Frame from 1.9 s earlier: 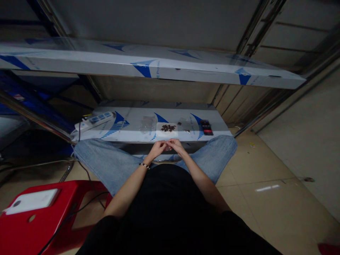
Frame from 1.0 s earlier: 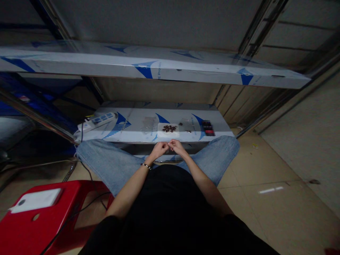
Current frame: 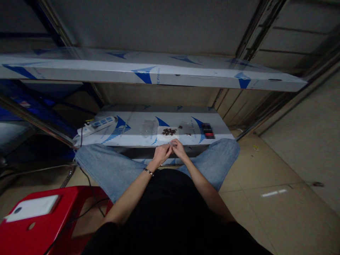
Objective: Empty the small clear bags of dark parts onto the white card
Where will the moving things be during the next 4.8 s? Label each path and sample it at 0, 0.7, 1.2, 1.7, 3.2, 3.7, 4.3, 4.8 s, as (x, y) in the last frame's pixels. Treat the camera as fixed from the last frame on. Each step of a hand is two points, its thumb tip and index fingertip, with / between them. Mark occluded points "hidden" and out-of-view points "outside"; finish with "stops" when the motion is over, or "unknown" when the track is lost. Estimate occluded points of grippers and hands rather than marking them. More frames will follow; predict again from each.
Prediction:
small clear plastic bag: (171, 145) (169, 145) (168, 145) (169, 145) (173, 151) (174, 150) (172, 149) (152, 130)
left hand: (170, 147)/(170, 150) (165, 142)/(166, 143) (164, 142)/(165, 143) (168, 145)/(167, 144) (173, 152)/(173, 154) (173, 153)/(173, 154) (172, 150)/(171, 151) (151, 125)/(151, 127)
right hand: (170, 147)/(171, 143) (174, 141)/(173, 142) (173, 142)/(171, 142) (175, 141)/(174, 141) (176, 145)/(175, 148) (175, 143)/(175, 148) (175, 144)/(178, 150) (175, 145)/(178, 150)

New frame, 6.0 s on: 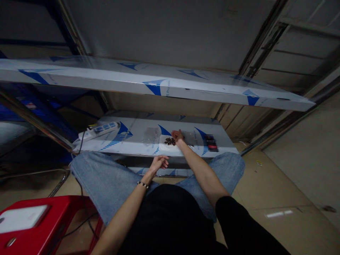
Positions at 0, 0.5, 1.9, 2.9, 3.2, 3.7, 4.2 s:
small clear plastic bag: (190, 142) (190, 141) (171, 157) (170, 155) (173, 155) (170, 156) (171, 158)
left hand: (166, 159)/(168, 159) (166, 160)/(168, 159) (170, 155)/(172, 157) (169, 154)/(166, 152) (170, 154)/(167, 152) (168, 153)/(168, 154) (171, 157)/(170, 158)
right hand: (180, 130)/(174, 132) (184, 133)/(183, 135) (173, 153)/(174, 151) (175, 154)/(176, 155) (177, 153)/(178, 154) (173, 155)/(173, 156) (171, 156)/(171, 157)

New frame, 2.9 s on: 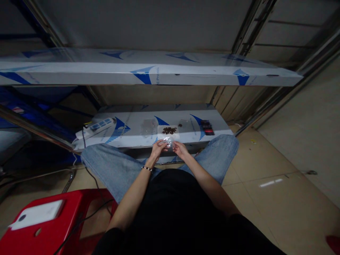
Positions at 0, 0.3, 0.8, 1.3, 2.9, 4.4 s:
left hand: (168, 142)/(165, 141) (168, 142)/(165, 141) (167, 142)/(167, 142) (170, 145)/(169, 146) (169, 146)/(168, 149) (167, 142)/(165, 142)

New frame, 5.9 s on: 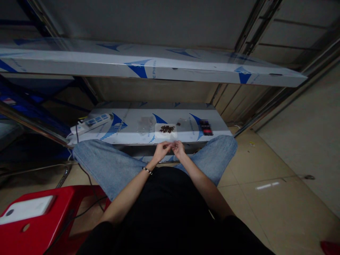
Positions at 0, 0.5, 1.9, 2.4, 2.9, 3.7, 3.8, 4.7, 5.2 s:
small clear plastic bag: (180, 123) (180, 123) hidden hidden (181, 123) (165, 139) (165, 140) (168, 142) (166, 144)
left hand: (173, 146)/(174, 144) (164, 139)/(166, 140) (165, 147)/(167, 145) (165, 147)/(167, 145) (165, 148)/(167, 145) (165, 140)/(168, 141) (166, 140)/(168, 141) (165, 141)/(166, 140) (163, 140)/(163, 141)
right hand: (176, 139)/(176, 142) (173, 142)/(177, 146) (178, 122)/(176, 124) (179, 122)/(175, 122) (182, 130)/(180, 125) (169, 141)/(165, 137) (167, 143)/(163, 139) (173, 137)/(173, 139) (171, 139)/(170, 140)

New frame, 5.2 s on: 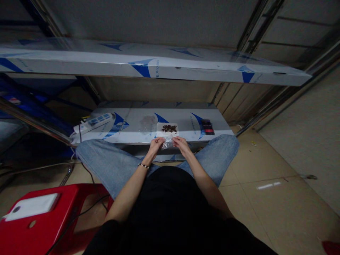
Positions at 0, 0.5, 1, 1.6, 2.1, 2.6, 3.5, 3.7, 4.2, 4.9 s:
left hand: (165, 140)/(164, 140) (163, 140)/(163, 141) (170, 142)/(169, 145) (170, 142)/(170, 146) (168, 144)/(169, 148) (168, 145)/(167, 147) (168, 146)/(168, 149) (171, 147)/(172, 148) (166, 140)/(166, 142) (167, 141)/(166, 141)
right hand: (173, 139)/(172, 140) (173, 139)/(173, 140) (170, 142)/(171, 142) (170, 141)/(169, 143) (168, 143)/(169, 144) (169, 144)/(170, 144) (169, 145)/(169, 140) (170, 145)/(169, 141) (172, 140)/(171, 140) (176, 136)/(175, 136)

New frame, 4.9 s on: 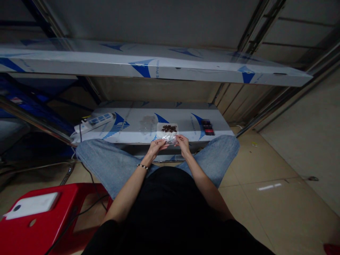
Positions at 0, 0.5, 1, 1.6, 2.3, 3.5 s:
small clear plastic bag: (170, 140) (171, 144) (173, 145) (171, 145) (151, 122) hidden
left hand: (167, 141)/(166, 141) (170, 143)/(168, 143) (173, 146)/(173, 143) (170, 142)/(170, 143) (146, 122)/(147, 121) (160, 143)/(162, 141)
right hand: (175, 136)/(175, 137) (177, 135)/(174, 137) (177, 141)/(176, 141) (176, 140)/(179, 145) (177, 141)/(179, 145) (176, 116)/(172, 118)

